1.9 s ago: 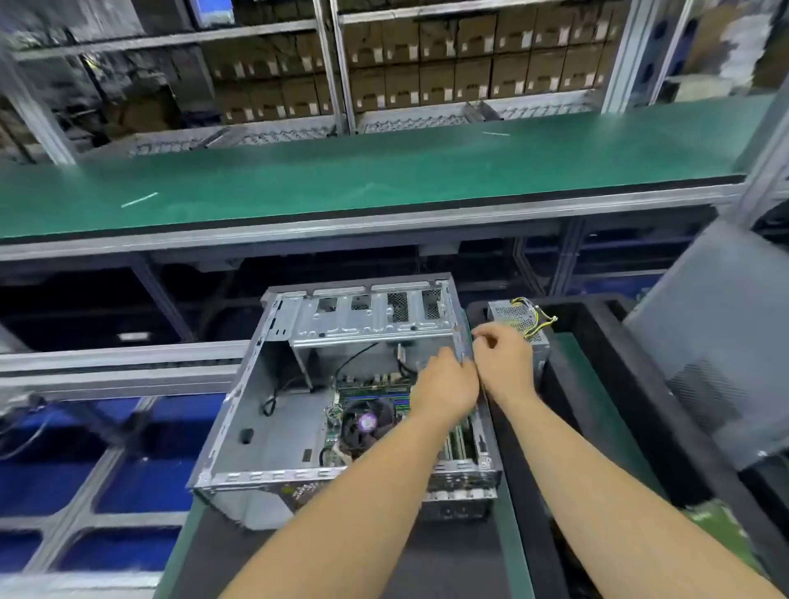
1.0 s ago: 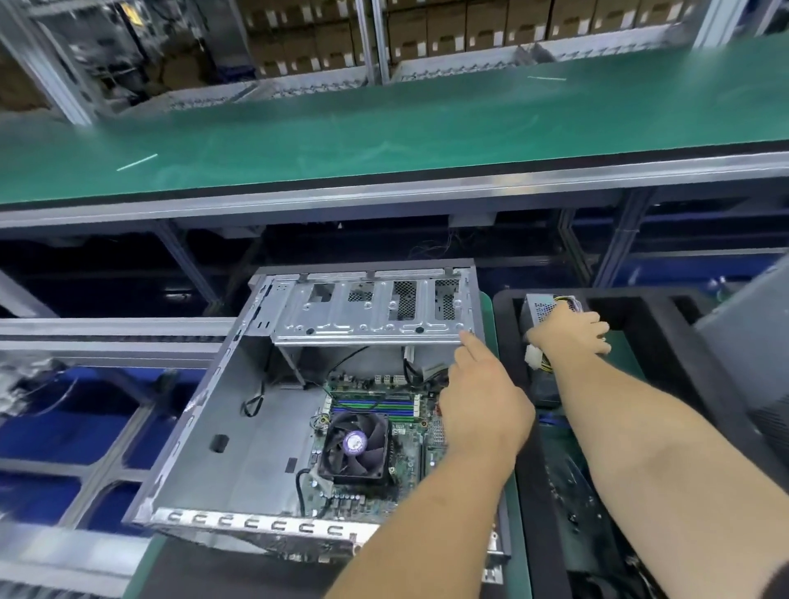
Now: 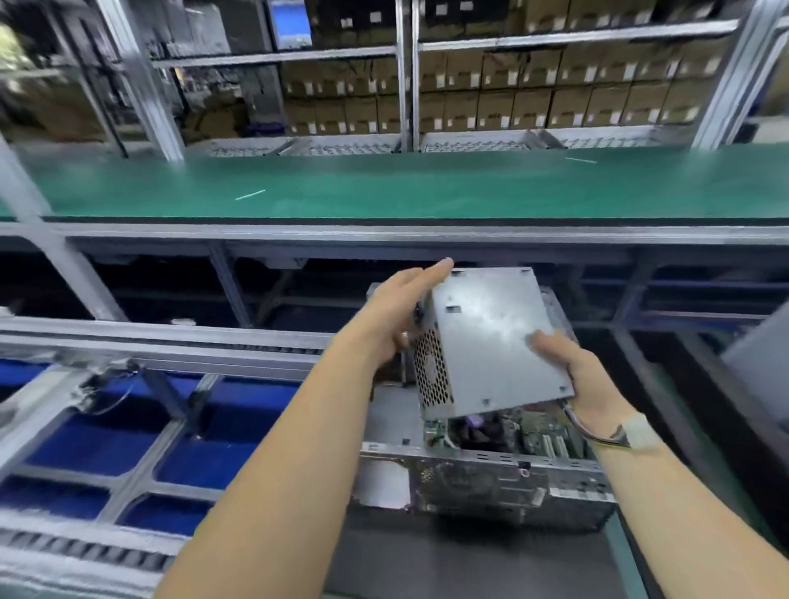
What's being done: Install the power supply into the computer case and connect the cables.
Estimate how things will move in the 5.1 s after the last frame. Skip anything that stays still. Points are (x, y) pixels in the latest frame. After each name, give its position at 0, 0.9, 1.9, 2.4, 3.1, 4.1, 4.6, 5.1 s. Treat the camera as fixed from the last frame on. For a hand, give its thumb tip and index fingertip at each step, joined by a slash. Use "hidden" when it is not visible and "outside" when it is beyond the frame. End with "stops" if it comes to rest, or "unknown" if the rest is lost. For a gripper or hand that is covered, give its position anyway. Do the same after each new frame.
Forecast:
grey metal power supply: (488, 341) (482, 326) (409, 388) (394, 405) (393, 404) (388, 419) stops
yellow and black power cable bundle: (607, 435) (612, 335) (470, 381) (429, 365) (418, 367) (427, 379) stops
left hand: (456, 260)/(445, 283) (414, 302)/(430, 327) (421, 363)/(389, 380) (396, 365)/(368, 346) (396, 359)/(364, 363) (399, 363)/(359, 354) (385, 345)/(363, 351) (385, 346)/(363, 353)
right hand: (529, 342)/(514, 334) (579, 341)/(512, 343) (426, 370)/(422, 364) (409, 374)/(414, 381) (411, 368)/(414, 372) (400, 357)/(406, 373) (387, 361)/(391, 389) (385, 359)/(386, 373)

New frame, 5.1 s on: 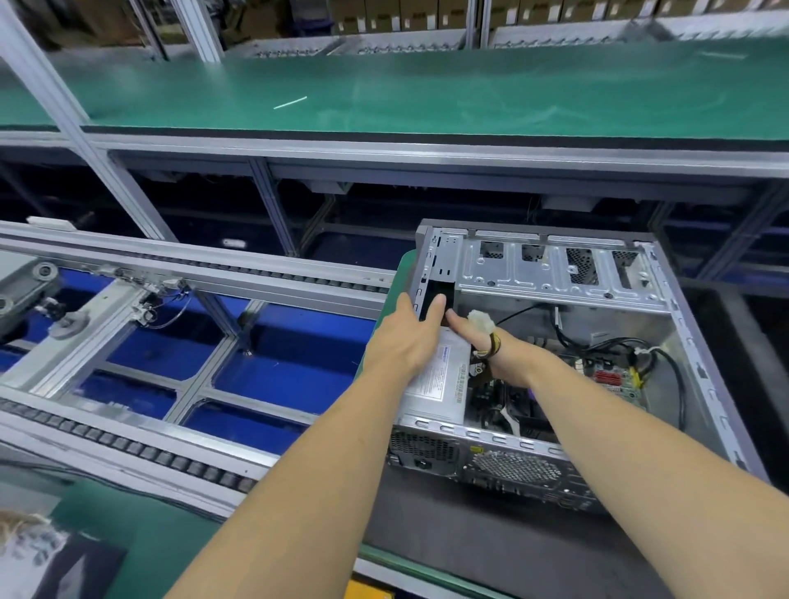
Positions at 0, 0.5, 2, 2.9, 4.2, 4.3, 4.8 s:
grey metal power supply: (435, 380) (439, 381) (446, 385) (470, 366) stops
yellow and black power cable bundle: (489, 342) (523, 305) (433, 256) (557, 331) (528, 318) stops
left hand: (440, 295)/(412, 299) (440, 304)/(418, 281) (461, 330)/(440, 343) (532, 360)/(528, 352) (497, 335)/(499, 347) stops
right hand: (439, 310)/(439, 326) (510, 277)/(477, 317) (409, 268)/(428, 225) (558, 338)/(583, 361) (574, 331)/(565, 332) (574, 331)/(563, 336) (575, 334)/(575, 340)

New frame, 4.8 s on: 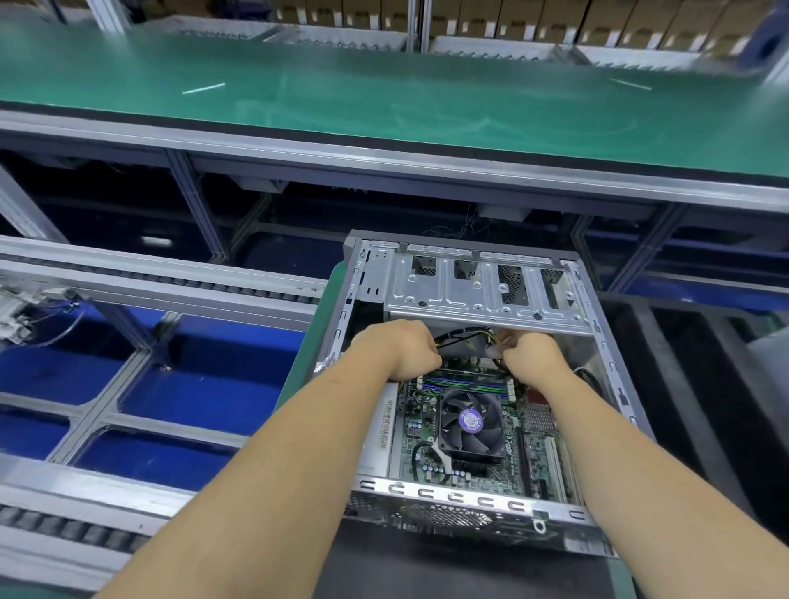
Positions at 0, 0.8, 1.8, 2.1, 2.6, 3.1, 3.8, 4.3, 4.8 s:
right hand: (507, 351)/(508, 357) (509, 370)/(499, 351) (513, 359)/(501, 333) (507, 353)/(505, 344) (502, 359)/(493, 356) (499, 358)/(493, 358) (502, 353)/(496, 354) (502, 353)/(496, 354) (509, 358)/(500, 358)

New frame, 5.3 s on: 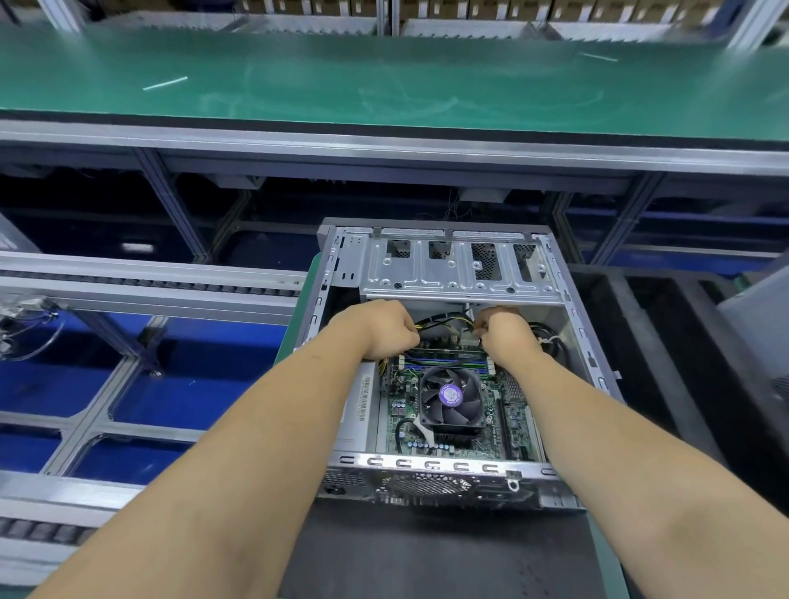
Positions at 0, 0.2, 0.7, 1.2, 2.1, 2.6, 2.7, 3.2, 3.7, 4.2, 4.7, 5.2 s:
right hand: (489, 331)/(481, 331) (483, 334)/(482, 331) (486, 335)/(488, 342) (452, 333)/(454, 338) (444, 335)/(450, 343) (451, 331)/(451, 342) (457, 328)/(452, 339) (457, 331)/(446, 325) (461, 333)/(451, 330) stops

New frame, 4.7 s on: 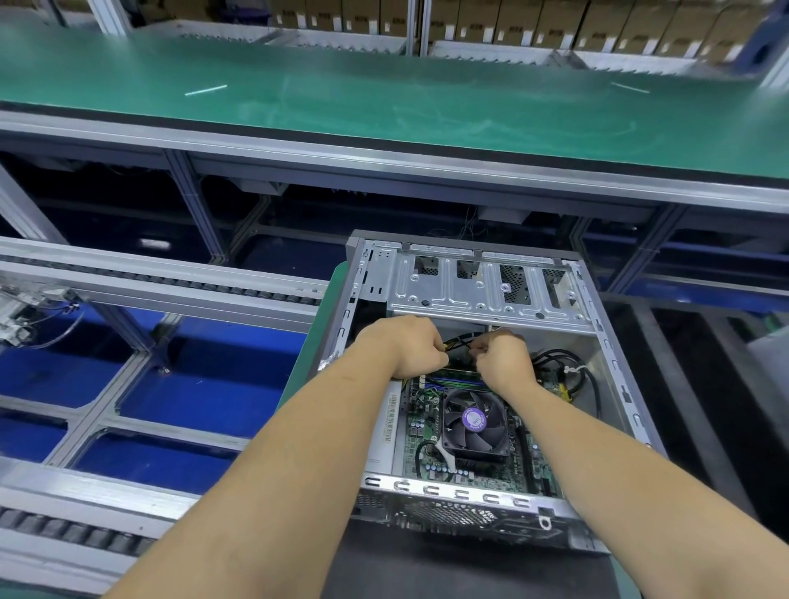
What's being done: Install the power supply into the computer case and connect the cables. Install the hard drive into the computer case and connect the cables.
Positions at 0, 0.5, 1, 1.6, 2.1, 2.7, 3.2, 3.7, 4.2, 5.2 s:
yellow and black power cable bundle: (459, 341) (458, 342) (458, 343) (457, 343) (457, 342) (457, 343) (470, 343) (438, 361) stops
hard drive with green circuit board: hidden hidden hidden hidden hidden hidden outside outside outside (668, 406)
left hand: (442, 355)/(446, 357) (441, 354)/(443, 359) (441, 354)/(445, 360) (441, 353)/(446, 358) (441, 353)/(445, 357) (439, 352)/(441, 356) (431, 343)/(425, 352) (628, 391)/(619, 389) (731, 441)/(719, 408) (559, 292)/(599, 343)
right hand: (484, 353)/(474, 350) (480, 351)/(474, 350) (479, 354)/(471, 353) (483, 353)/(472, 352) (481, 355)/(470, 356) (481, 360)/(481, 368) (552, 379)/(553, 389) (618, 437)/(627, 415) outside (734, 376)/(703, 358)

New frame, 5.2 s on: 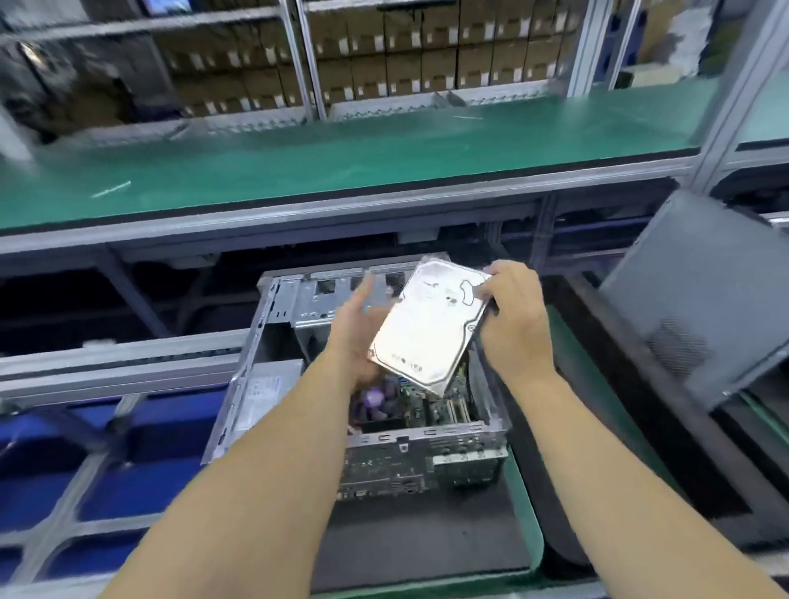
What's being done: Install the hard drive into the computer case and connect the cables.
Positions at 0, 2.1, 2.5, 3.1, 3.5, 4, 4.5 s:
hard drive with green circuit board: (430, 325) (432, 340) (427, 340) (433, 338) (420, 323) (412, 322) hidden
left hand: (382, 276)/(427, 305) (405, 339)/(407, 333) (398, 343)/(403, 334) (404, 348)/(404, 334) (398, 340)/(394, 336) (393, 342)/(392, 330) (443, 332)/(453, 338)
right hand: (498, 301)/(481, 295) (429, 355)/(429, 350) (421, 367)/(429, 360) (430, 367)/(448, 364) (420, 326)/(417, 323) (446, 295)/(427, 331) (441, 319)/(433, 351)

